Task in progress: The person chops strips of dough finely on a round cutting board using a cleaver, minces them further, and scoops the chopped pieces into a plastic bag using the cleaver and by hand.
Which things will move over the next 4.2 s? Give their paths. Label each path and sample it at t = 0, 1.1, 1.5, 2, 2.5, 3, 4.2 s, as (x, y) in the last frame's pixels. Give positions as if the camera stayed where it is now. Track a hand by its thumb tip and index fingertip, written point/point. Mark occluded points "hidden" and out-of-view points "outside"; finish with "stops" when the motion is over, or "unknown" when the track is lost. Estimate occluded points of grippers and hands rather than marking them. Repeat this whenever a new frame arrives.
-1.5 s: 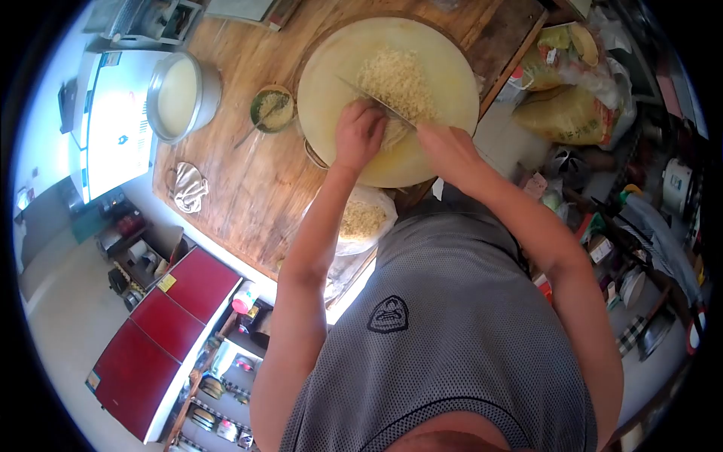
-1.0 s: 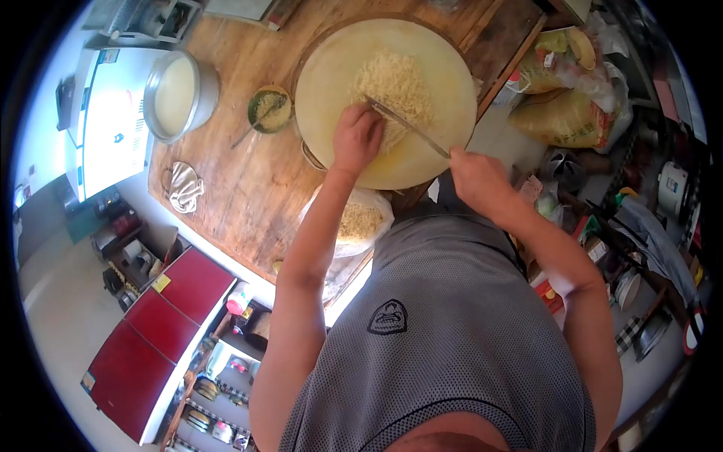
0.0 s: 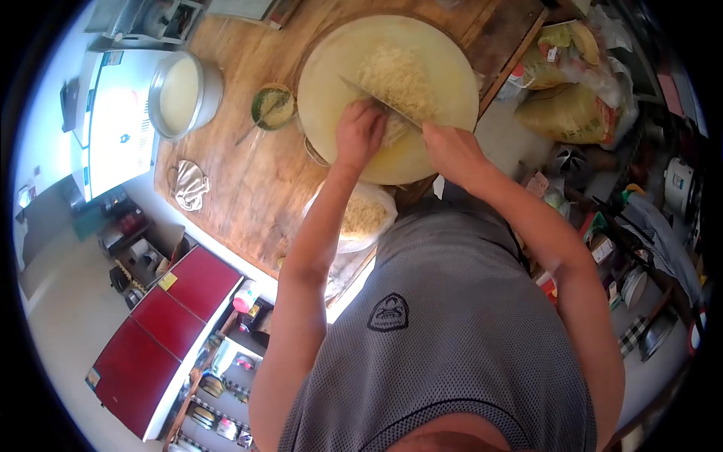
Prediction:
steel cleaver: (387, 106) (380, 101) (414, 122) (419, 120) (415, 120) (407, 124) (404, 122)
left hand: (384, 116)/(382, 112) (408, 136)/(397, 122) (397, 129)/(386, 123) (375, 118)/(373, 112) (397, 134)/(387, 120) stops
right hand: (430, 139)/(433, 138) (424, 135)/(425, 128) (455, 154)/(461, 152) (455, 153)/(463, 152) (452, 152)/(462, 152) (455, 162)/(459, 161) (448, 155)/(449, 151)

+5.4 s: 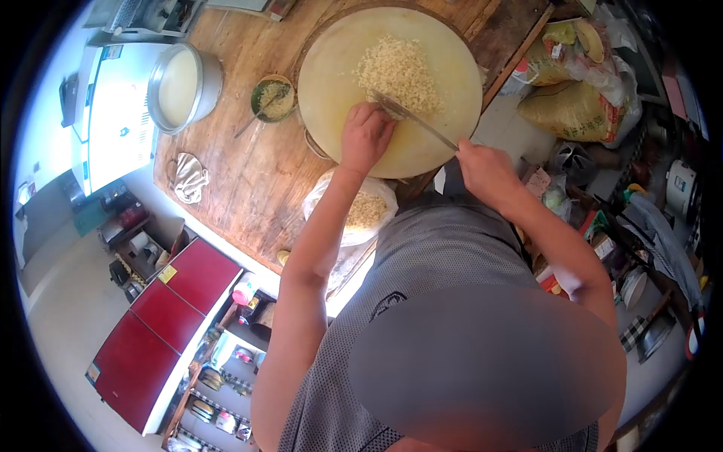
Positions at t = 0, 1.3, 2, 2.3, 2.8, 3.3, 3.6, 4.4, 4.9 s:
steel cleaver: (417, 121) (418, 119) (414, 125) (402, 120) (411, 122) (413, 125) (399, 120) (416, 132) (411, 130)
right hand: (467, 161)/(466, 155) (460, 156)/(468, 153) (462, 163)/(461, 158) (448, 157)/(447, 152) (452, 157)/(458, 155) (461, 163)/(462, 159) (443, 156)/(446, 154) (466, 171)/(463, 162) (459, 166)/(458, 162)

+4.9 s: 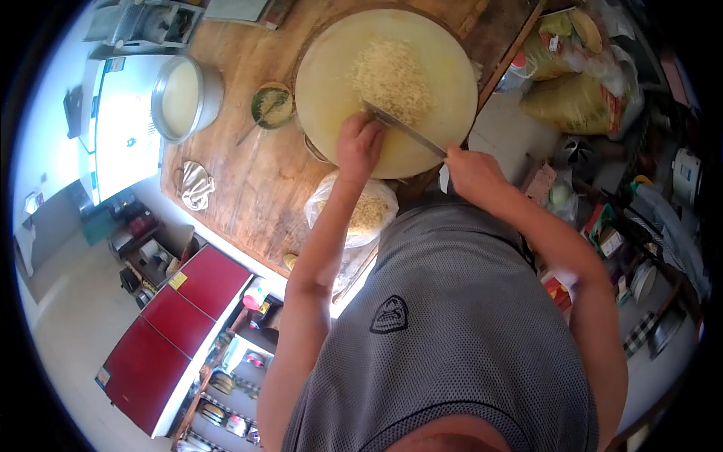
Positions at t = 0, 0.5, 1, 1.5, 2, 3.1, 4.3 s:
steel cleaver: (407, 130) (403, 134) (408, 129) (408, 134) (398, 131) (391, 128) (397, 131)
right hand: (456, 163)/(455, 160) (450, 164)/(451, 161) (458, 165)/(459, 161) (458, 169)/(458, 164) (443, 164)/(443, 159) (438, 158)/(436, 152) (446, 158)/(446, 156)

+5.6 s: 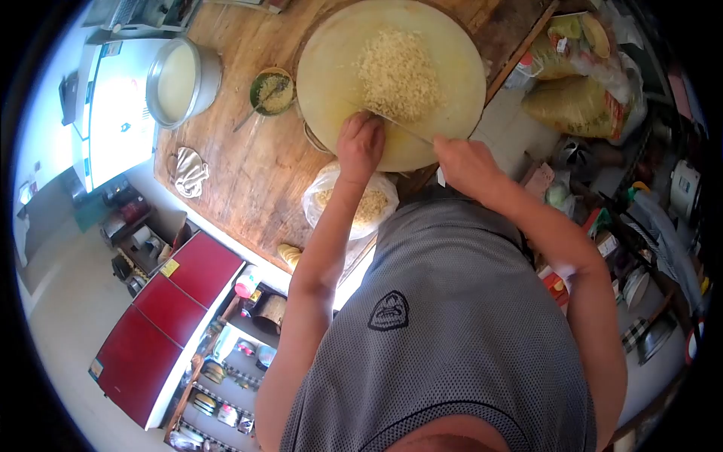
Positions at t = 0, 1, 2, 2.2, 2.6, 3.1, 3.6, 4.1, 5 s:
steel cleaver: (399, 125) (405, 129) (399, 128) (404, 131) (414, 135) (401, 133) (400, 132) (396, 130) (401, 137)
right hand: (446, 156)/(445, 152) (455, 157)/(454, 154) (451, 154)/(452, 149) (457, 162)/(458, 157) (465, 165)/(466, 159) (454, 163)/(454, 159) (452, 164)/(454, 158) (448, 160)/(448, 156) (450, 165)/(449, 160)

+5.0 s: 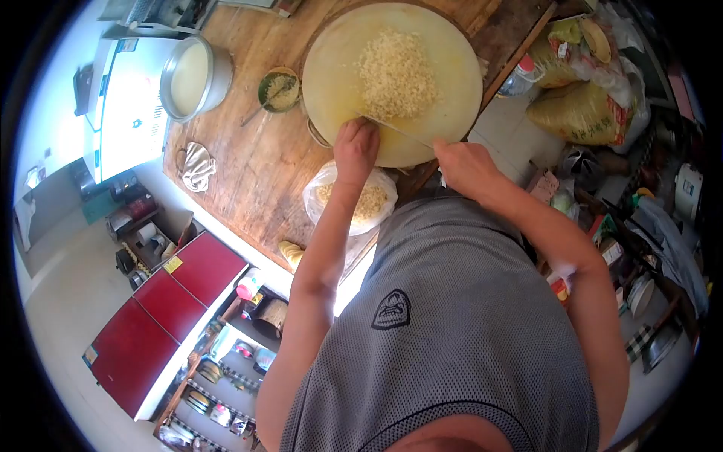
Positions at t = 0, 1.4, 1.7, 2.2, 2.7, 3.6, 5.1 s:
steel cleaver: (399, 131) (408, 119) (407, 121) (393, 130) (392, 133) (411, 119) (396, 124)
bunch of pale dough strips: hidden (371, 108) (366, 115) (362, 122) (364, 121) (366, 113) hidden
left hand: (374, 132)/(374, 128) (373, 123)/(372, 117) (354, 130)/(352, 123) (363, 131)/(347, 126) (358, 125)/(353, 123) (355, 114)/(351, 109) (371, 122)/(371, 118)
right hand: (447, 159)/(446, 154) (455, 149)/(459, 148) (454, 154)/(456, 152) (438, 161)/(447, 159) (443, 163)/(444, 160) (451, 155)/(460, 153) (443, 153)/(444, 151)

